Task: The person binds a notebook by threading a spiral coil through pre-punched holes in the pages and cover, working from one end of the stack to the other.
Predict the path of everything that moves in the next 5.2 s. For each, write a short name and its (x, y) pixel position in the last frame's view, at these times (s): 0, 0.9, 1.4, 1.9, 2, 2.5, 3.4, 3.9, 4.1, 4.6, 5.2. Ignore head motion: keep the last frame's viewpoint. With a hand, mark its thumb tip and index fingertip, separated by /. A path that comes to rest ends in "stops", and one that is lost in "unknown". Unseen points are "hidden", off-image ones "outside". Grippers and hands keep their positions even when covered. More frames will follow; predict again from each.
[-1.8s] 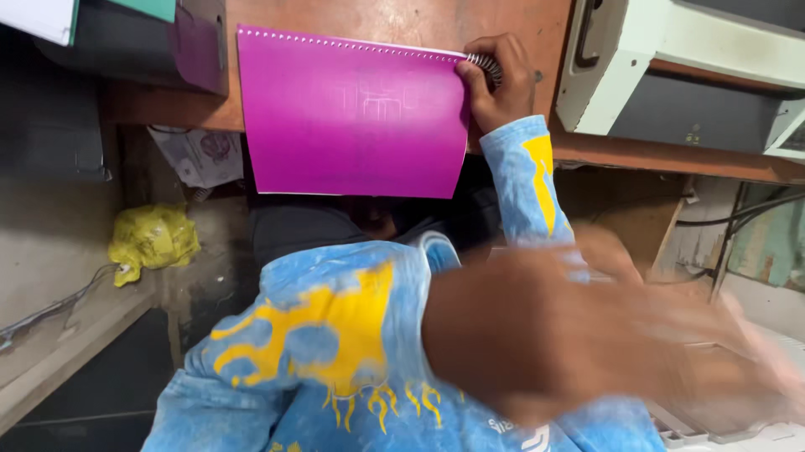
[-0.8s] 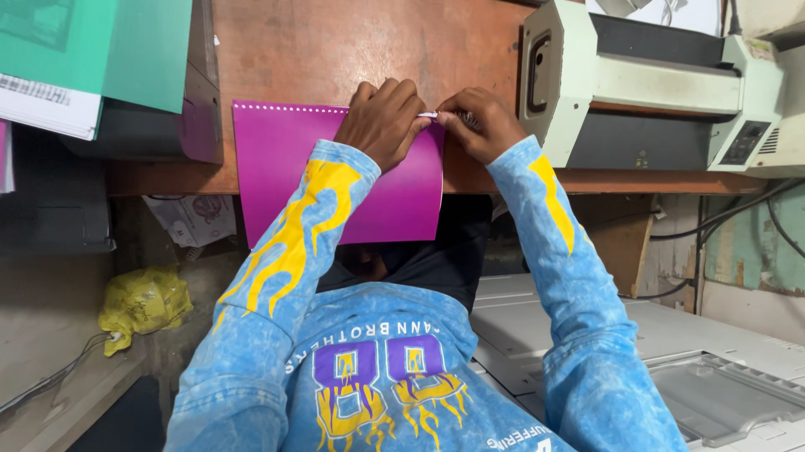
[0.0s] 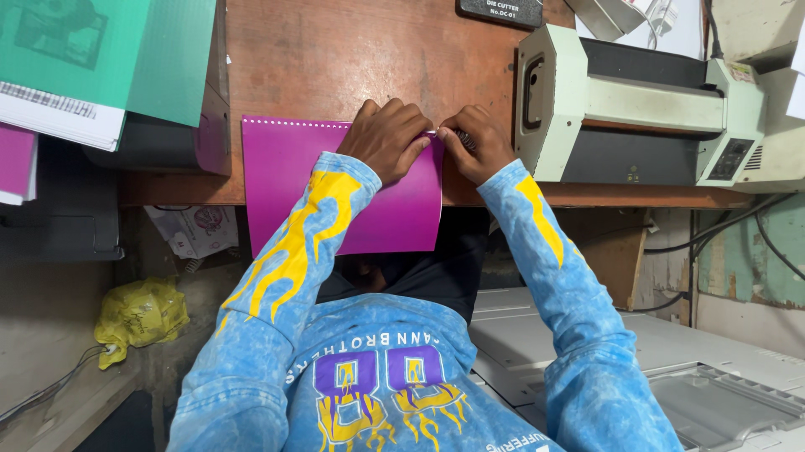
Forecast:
white spiral binding coil: (465, 138) (468, 132) (462, 134) (465, 135) (464, 135) (464, 134) (459, 134) (455, 134) (451, 136) (456, 135) (441, 123)
left hand: (428, 144)/(426, 131) (424, 144)/(422, 129) (423, 144)/(422, 127) (428, 143)/(420, 131) (428, 142)/(419, 131) (420, 144)/(419, 131) (415, 145)/(421, 110) (415, 146)/(421, 110) (415, 146)/(421, 107) (402, 142)/(419, 100) (407, 126)/(402, 113)
right hand: (440, 133)/(445, 131) (439, 131)/(437, 121) (436, 130)/(438, 128) (437, 140)/(439, 125) (437, 136)/(437, 125) (436, 137)/(436, 128) (433, 137)/(430, 123) (428, 137)/(426, 128) (425, 141)/(427, 126) (426, 141)/(429, 129) (418, 121)/(418, 116)

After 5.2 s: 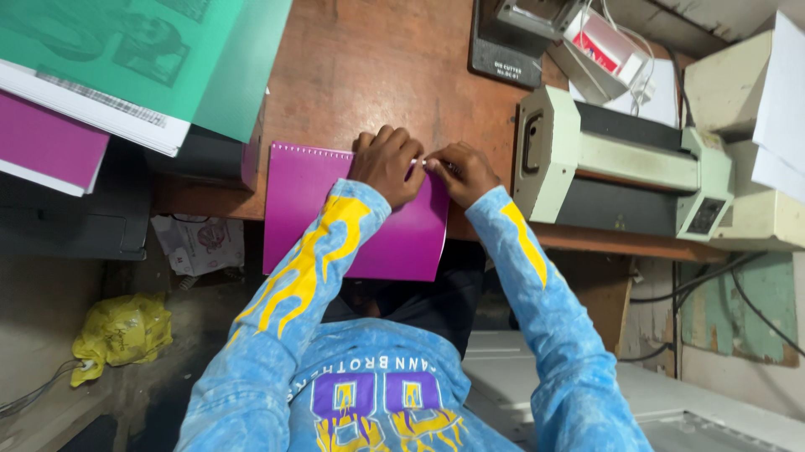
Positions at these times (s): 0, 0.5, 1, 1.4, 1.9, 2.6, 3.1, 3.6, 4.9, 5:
white spiral binding coil: (450, 167) (459, 172) (458, 172) (490, 186) (494, 195) (494, 192) (490, 190) (491, 186) (490, 177) (496, 178)
left hand: (421, 166)/(418, 155) (418, 179)/(407, 165) (413, 177)/(410, 167) (411, 179)/(409, 166) (415, 181)/(412, 167) (404, 178)/(409, 169) (403, 180)/(409, 171) (408, 178)/(411, 173) (416, 172)/(409, 168) (421, 170)/(414, 163)
right hand: (430, 163)/(430, 159) (431, 169)/(428, 155) (431, 171)/(428, 163) (421, 175)/(427, 161) (428, 171)/(429, 165) (421, 182)/(429, 170) (424, 183)/(427, 173) (421, 180)/(424, 171) (431, 173)/(432, 157) (435, 170)/(436, 158)

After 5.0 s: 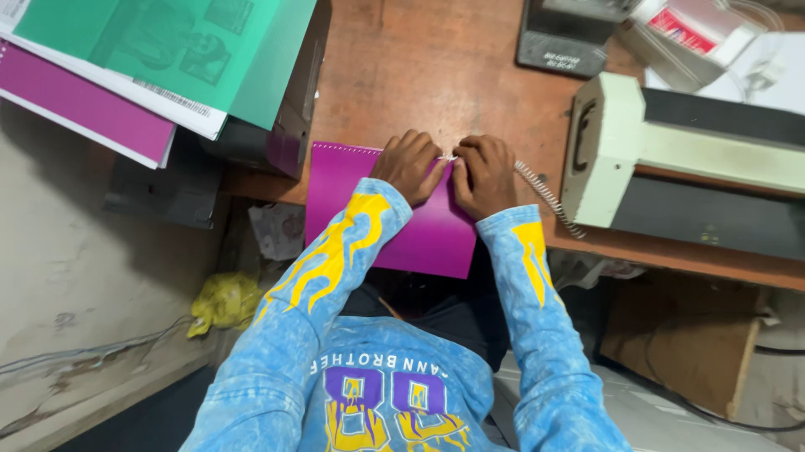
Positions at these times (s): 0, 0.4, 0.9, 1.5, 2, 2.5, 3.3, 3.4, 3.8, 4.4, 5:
magenta punched notebook: (398, 212) (402, 221) (401, 217) hidden hidden (403, 207) (398, 214) (396, 211) (398, 167) (401, 218) (394, 221)
white spiral binding coil: (522, 168) (519, 182) (520, 175) hidden hidden (483, 165) (477, 168) (474, 164) (541, 126) (519, 179) (507, 191)

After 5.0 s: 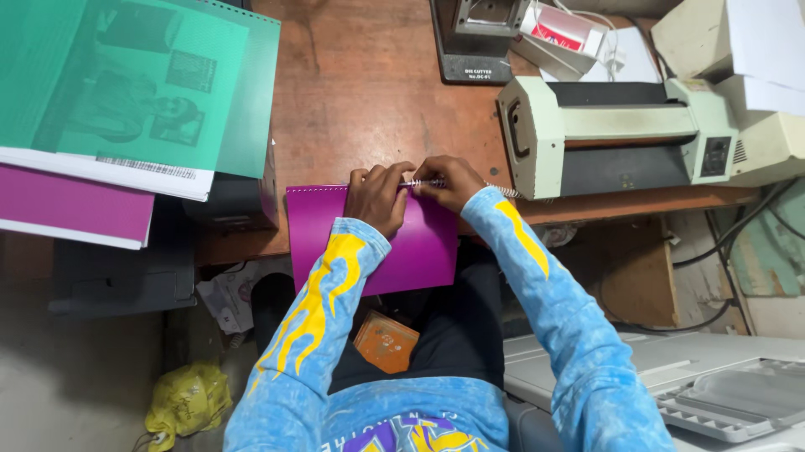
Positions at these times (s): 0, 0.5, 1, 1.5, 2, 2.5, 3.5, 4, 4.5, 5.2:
white spiral binding coil: (478, 186) (482, 184) (432, 183) (431, 180) (475, 185) (474, 177) (438, 180) (429, 188) stops
left hand: (406, 193)/(412, 168) (403, 197)/(403, 171) (401, 194)/(399, 174) (397, 194)/(398, 166) (400, 194)/(400, 164) (399, 196)/(398, 172) (394, 186)/(389, 186) (387, 193)/(391, 191) (385, 190)/(390, 188) (382, 188)/(388, 180)
right hand: (417, 191)/(420, 182) (412, 190)/(415, 183) (409, 195)/(407, 177) (407, 185)/(409, 174) (407, 191)/(414, 179) (406, 190)/(412, 178) (407, 181)/(404, 174) (406, 197)/(408, 183) (408, 192)/(410, 181) (407, 181)/(404, 178)

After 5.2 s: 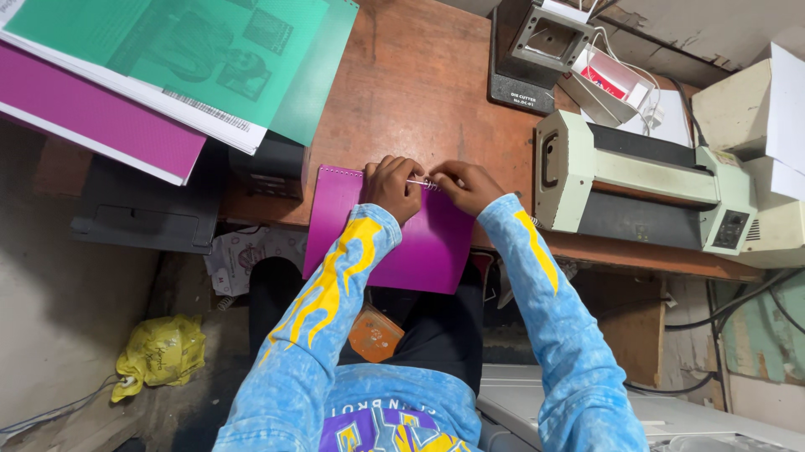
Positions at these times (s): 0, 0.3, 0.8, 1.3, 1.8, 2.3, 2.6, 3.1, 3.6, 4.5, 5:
white spiral binding coil: (458, 187) (460, 188) (444, 181) (445, 182) (473, 192) (508, 202) (452, 184) (458, 191) (467, 194) (492, 206) (507, 207)
left hand: (412, 182)/(419, 176) (415, 182)/(422, 175) (417, 180)/(420, 148) (409, 179)/(413, 150) (406, 181)/(417, 153) (399, 178)/(416, 156) (399, 177)/(414, 155) (400, 182)/(418, 164) (396, 181)/(414, 161) (408, 193)/(401, 183) (409, 189)/(398, 181)
right hand: (437, 181)/(434, 178) (437, 192)/(439, 184) (428, 184)/(431, 176) (423, 186)/(427, 177) (449, 194)/(457, 190) (425, 185)/(429, 179) (423, 179)/(426, 173) (437, 188)/(438, 183) (442, 189)/(449, 177) (421, 189)/(423, 183) (421, 185)/(422, 178)

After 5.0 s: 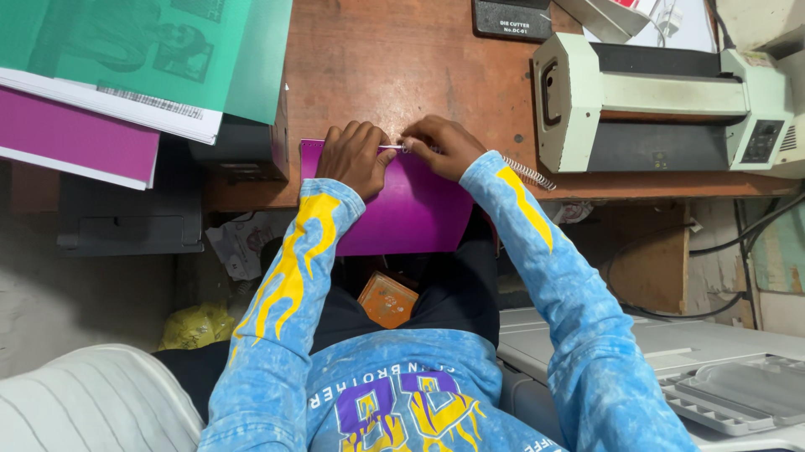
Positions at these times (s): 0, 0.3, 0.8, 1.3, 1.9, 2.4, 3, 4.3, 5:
white spiral binding coil: (503, 159) (487, 157) (481, 157) (451, 156) (456, 158) (456, 163) (499, 166) stops
left hand: (394, 154)/(381, 148) (394, 156)/(381, 150) (395, 156)/(381, 152) (396, 158)/(384, 152) (395, 160)/(385, 156) (398, 162)/(385, 157) (401, 161)/(387, 156) (387, 171)/(404, 149) (388, 168)/(403, 148)
right hand: (407, 149)/(407, 141) (406, 162)/(412, 150) (398, 154)/(406, 152) (449, 151)/(456, 156) (458, 163)/(463, 156) (427, 166)/(434, 158) (417, 160)/(420, 155) (420, 164)/(422, 155) (414, 166)/(419, 155)

